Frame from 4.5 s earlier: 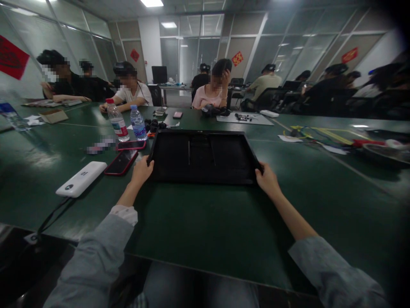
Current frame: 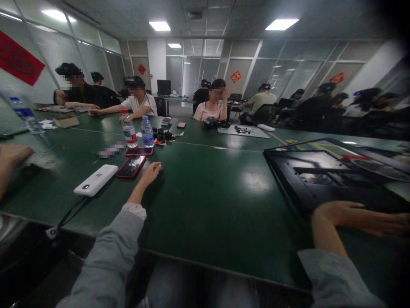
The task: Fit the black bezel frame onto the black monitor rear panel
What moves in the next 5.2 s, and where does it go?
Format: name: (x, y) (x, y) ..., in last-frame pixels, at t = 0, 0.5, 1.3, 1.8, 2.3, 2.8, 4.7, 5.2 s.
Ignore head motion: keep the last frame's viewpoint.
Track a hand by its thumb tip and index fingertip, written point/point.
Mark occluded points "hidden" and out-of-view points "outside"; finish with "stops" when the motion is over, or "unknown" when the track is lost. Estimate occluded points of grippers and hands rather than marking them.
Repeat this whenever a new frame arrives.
black bezel frame: hidden (260, 151) (203, 162) (202, 161) (203, 165) (203, 166) (207, 160) (213, 146)
black monitor rear panel: (333, 182) (333, 182) (333, 182) (333, 182) (333, 182) (333, 182) (333, 182) (268, 171)
left hand: (160, 166)/(161, 164) (159, 162)/(160, 160) (157, 164)/(158, 164) (158, 164)/(157, 162) (158, 167)/(157, 165) (159, 167)/(157, 165) (173, 172)/(167, 171) (172, 167)/(167, 167)

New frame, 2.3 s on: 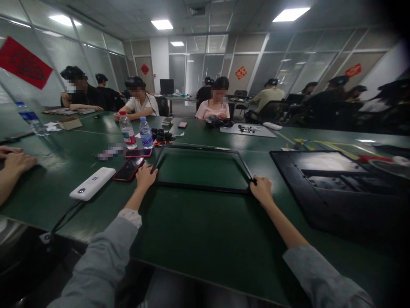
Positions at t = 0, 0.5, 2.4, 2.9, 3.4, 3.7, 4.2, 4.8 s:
black bezel frame: (202, 168) (202, 169) (205, 163) (212, 149) (216, 153) (209, 153) (200, 160) (199, 162)
black monitor rear panel: (338, 187) (338, 187) (338, 187) (267, 175) (198, 165) stops
left hand: (156, 170)/(155, 168) (156, 170)/(155, 168) (170, 176)/(164, 174) (169, 171)/(164, 170) (170, 171)/(164, 169) (168, 171)/(162, 168) (167, 178)/(160, 173) (160, 168)/(155, 162)

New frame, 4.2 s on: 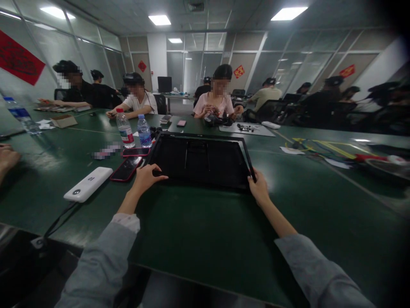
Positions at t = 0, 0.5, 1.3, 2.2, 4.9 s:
left hand: (167, 177)/(160, 172) (159, 167)/(154, 161) (152, 165)/(148, 162) (152, 166)/(150, 162) (150, 165)/(153, 167)

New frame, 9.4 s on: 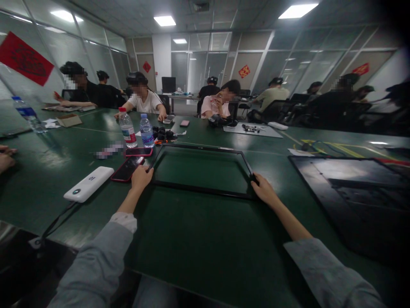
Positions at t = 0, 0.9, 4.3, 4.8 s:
black bezel frame: (202, 170) (199, 173) (223, 138) (213, 159)
black monitor rear panel: (357, 198) (357, 198) hidden (209, 170)
left hand: (152, 168)/(151, 169) (151, 171)/(150, 169) (166, 169)/(162, 167) (171, 177)/(164, 172)

